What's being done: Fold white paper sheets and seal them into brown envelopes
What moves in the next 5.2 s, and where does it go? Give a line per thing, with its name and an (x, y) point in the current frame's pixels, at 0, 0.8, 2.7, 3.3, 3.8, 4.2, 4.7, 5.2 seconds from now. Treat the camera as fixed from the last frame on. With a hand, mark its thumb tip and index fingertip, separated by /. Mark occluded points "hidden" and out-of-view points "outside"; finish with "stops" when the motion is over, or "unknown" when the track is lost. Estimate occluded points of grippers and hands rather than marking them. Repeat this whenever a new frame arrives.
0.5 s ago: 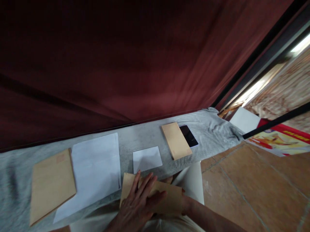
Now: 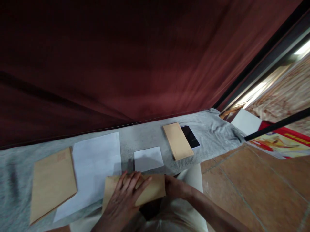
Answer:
brown envelope: (135, 191) (108, 178) (140, 187) (141, 188) (122, 183) (107, 174) stops
left hand: (137, 196)/(149, 179) (114, 184)/(115, 160) (145, 196)/(159, 181) (138, 202)/(150, 183) (122, 190)/(133, 170) (112, 182)/(114, 159) (110, 183)/(114, 160) (110, 183)/(113, 161)
right hand: (154, 182)/(150, 179) (153, 155)/(147, 151) (139, 196)/(132, 185) unknown

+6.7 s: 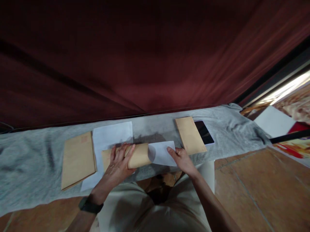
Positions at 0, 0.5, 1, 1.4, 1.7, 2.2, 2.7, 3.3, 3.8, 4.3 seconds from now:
brown envelope: (127, 158) (133, 155) (135, 152) (142, 151) (151, 142) (153, 143) (155, 141) (152, 139) stops
folded white paper: (162, 153) (162, 155) (156, 157) (162, 156) hidden hidden hidden hidden hidden hidden
left hand: (132, 164)/(134, 146) (138, 166)/(134, 143) (142, 162)/(137, 139) (145, 160)/(148, 140) (147, 156)/(134, 142) (162, 157)/(159, 155) (154, 155)/(153, 151) (151, 160)/(148, 148) (150, 160)/(148, 150) (154, 163)/(153, 153)
right hand: (168, 149)/(172, 161) (167, 150)/(173, 163) (162, 155)/(158, 156) (161, 153)/(163, 164) (168, 149)/(165, 154) (166, 152)/(164, 155) (166, 154)/(165, 157) (167, 156)/(164, 152) (165, 156)/(160, 150) (165, 157)/(161, 152)

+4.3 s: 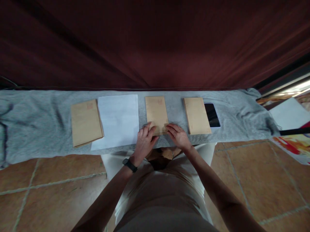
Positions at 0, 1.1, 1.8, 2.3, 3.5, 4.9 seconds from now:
brown envelope: (156, 115) (156, 112) (157, 113) (157, 113) (157, 113) (161, 106)
left hand: (157, 137)/(157, 127) (162, 141)/(164, 133) (155, 142)/(158, 132) (157, 122)/(157, 111) (162, 123)/(164, 114) (169, 128)/(162, 116)
right hand: (168, 133)/(164, 128) (167, 130)/(165, 129) (158, 141)/(158, 130) (158, 140)/(156, 131) (158, 140)/(156, 131) (167, 130)/(164, 126)

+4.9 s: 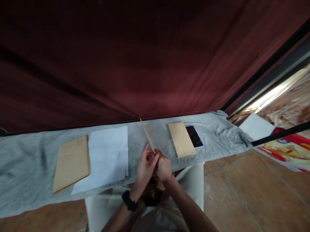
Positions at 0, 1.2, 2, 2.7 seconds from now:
brown envelope: (148, 135) (149, 142) stops
left hand: (155, 155)/(149, 145) (145, 160)/(142, 153) (158, 176)/(156, 162) (158, 175)/(159, 161)
right hand: (155, 157)/(153, 153) (153, 171)/(149, 161) (158, 169)/(154, 158) (155, 144)/(153, 137)

